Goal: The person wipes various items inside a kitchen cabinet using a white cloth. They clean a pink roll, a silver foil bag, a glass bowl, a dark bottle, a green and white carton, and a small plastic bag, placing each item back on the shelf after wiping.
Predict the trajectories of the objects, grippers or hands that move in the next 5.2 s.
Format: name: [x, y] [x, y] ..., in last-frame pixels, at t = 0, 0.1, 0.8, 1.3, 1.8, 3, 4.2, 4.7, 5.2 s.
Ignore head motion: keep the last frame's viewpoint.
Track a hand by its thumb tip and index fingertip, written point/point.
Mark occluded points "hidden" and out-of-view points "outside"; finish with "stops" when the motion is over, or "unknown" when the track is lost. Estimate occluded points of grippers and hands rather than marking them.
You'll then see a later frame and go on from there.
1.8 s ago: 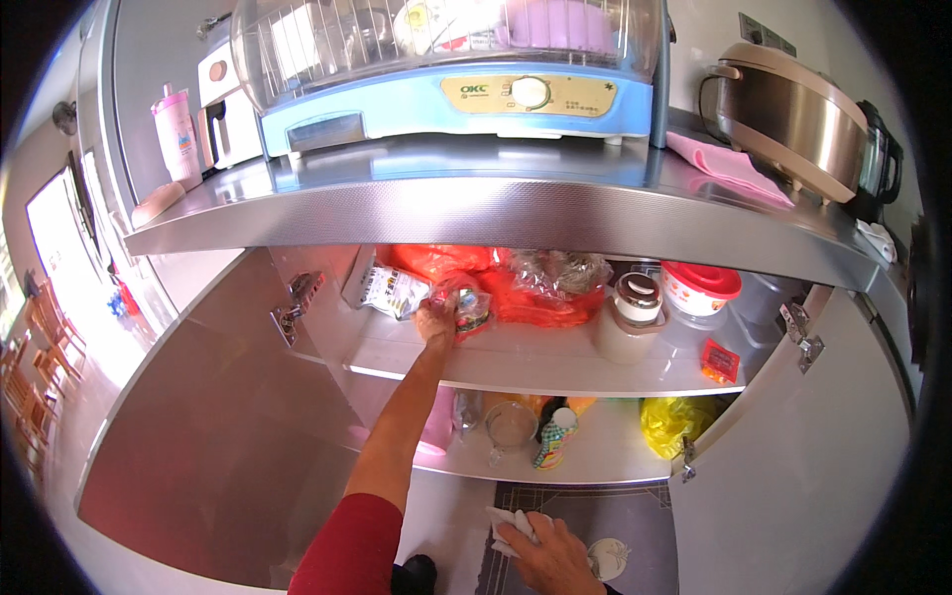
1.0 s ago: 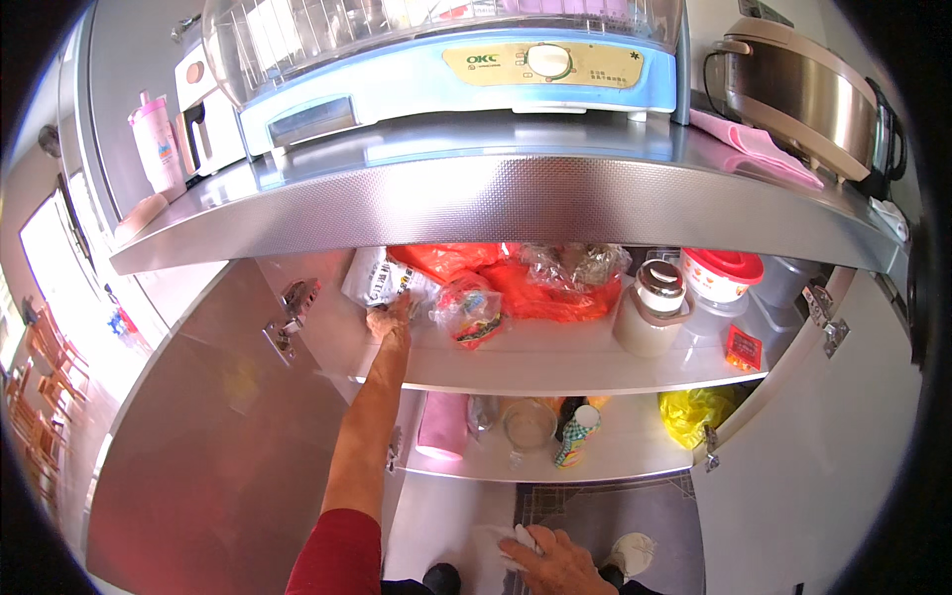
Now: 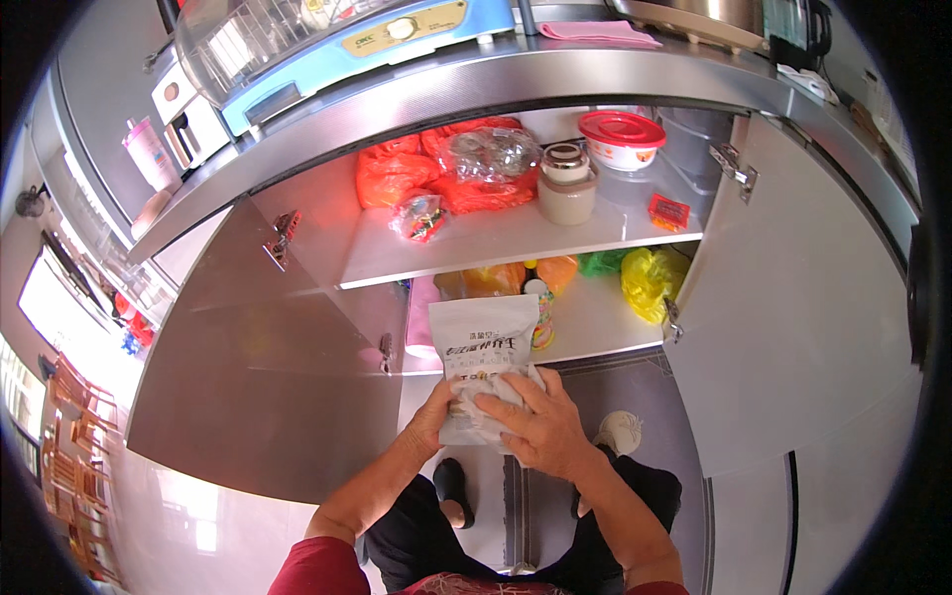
white cloth: [503, 397] [527, 396] [489, 410] [524, 388] [539, 439] [508, 394] [533, 404] [481, 407] [502, 377]
white printed foil pouch: [485, 366] [498, 383] [510, 403] [503, 414] [467, 386] [473, 372] [486, 380] [476, 382] [496, 418]
left hand: [464, 378]/[487, 373] [485, 407]/[500, 383] [508, 447]/[510, 407] [484, 395]/[504, 401] [438, 375]/[477, 370] [485, 406]/[485, 384] [475, 401]/[458, 378] [470, 424]/[482, 395] [482, 461]/[502, 421]
right hand: [509, 431]/[483, 401] [528, 420]/[510, 389] [508, 432]/[483, 405] [510, 399]/[498, 376] [488, 465]/[478, 452] [494, 419]/[479, 395] [516, 401]/[518, 374] [487, 421]/[484, 376] [515, 394]/[503, 353]

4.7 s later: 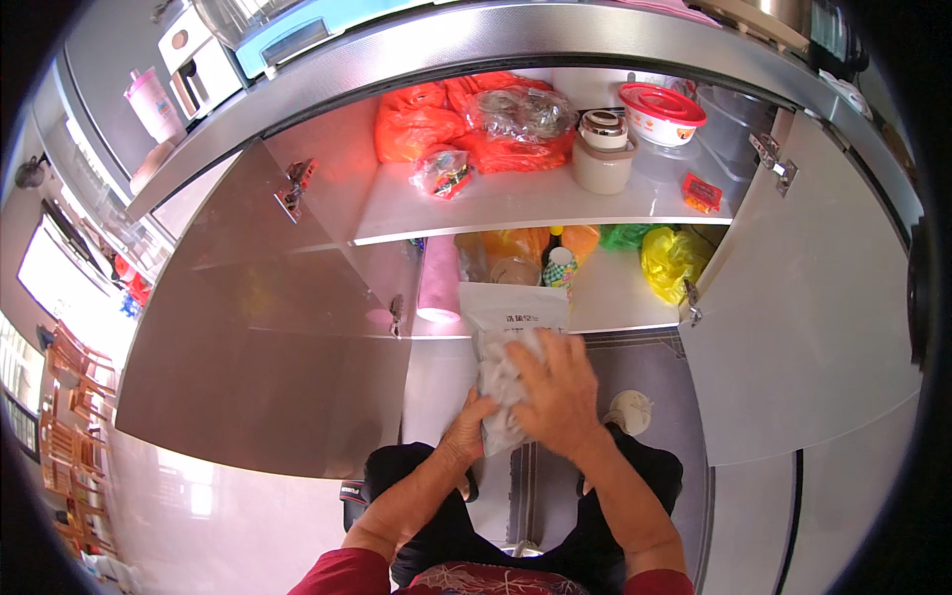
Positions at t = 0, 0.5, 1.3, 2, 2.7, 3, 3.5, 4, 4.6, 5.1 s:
white cloth: [513, 379] [537, 347] [484, 426] [525, 411] [468, 434] [553, 390] [563, 396] [582, 390] [605, 362] [577, 387]
white printed foil pouch: [509, 351] [525, 391] [481, 354] [466, 348] [449, 340] [452, 337] [477, 329] [479, 334] [497, 336] [486, 334]
left hand: [496, 396]/[507, 365] [506, 436]/[526, 394] [437, 350]/[494, 341] [456, 383]/[477, 345] [436, 349]/[457, 330] [440, 351]/[455, 333] [499, 389]/[488, 343] [497, 422]/[493, 363] [510, 408]/[507, 366] [508, 396]/[498, 357]
right hand: [518, 394]/[520, 346] [549, 367]/[540, 322] [487, 457]/[461, 436] [538, 437]/[519, 400] [494, 449]/[473, 417] [534, 379]/[534, 363] [550, 381]/[556, 371] [558, 387]/[561, 370] [584, 367]/[597, 339] [573, 403]/[571, 366]

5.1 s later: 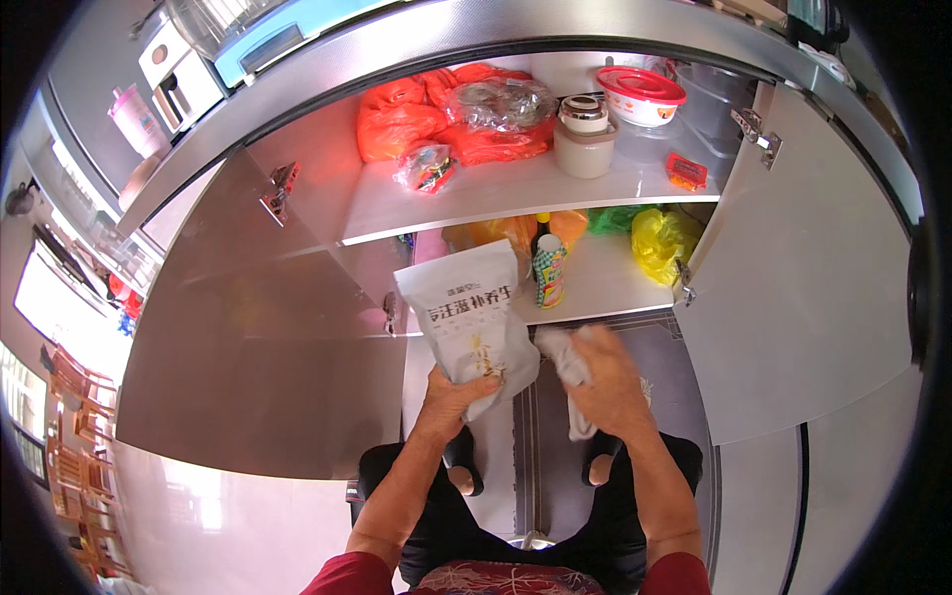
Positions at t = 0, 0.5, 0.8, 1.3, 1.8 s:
white cloth: [568, 372] [533, 335] [505, 409] [559, 316] [471, 429]
white printed foil pouch: [473, 324] [517, 352] [517, 349] [523, 350] [446, 320]
left hand: [499, 385]/[487, 347] [528, 436]/[521, 369] [520, 431]/[518, 382] [524, 428]/[520, 375] [429, 343]/[452, 333]
right hand: [566, 388]/[561, 350] [540, 360]/[528, 318] [508, 425]/[484, 397] [560, 345]/[560, 298] [487, 447]/[467, 434]

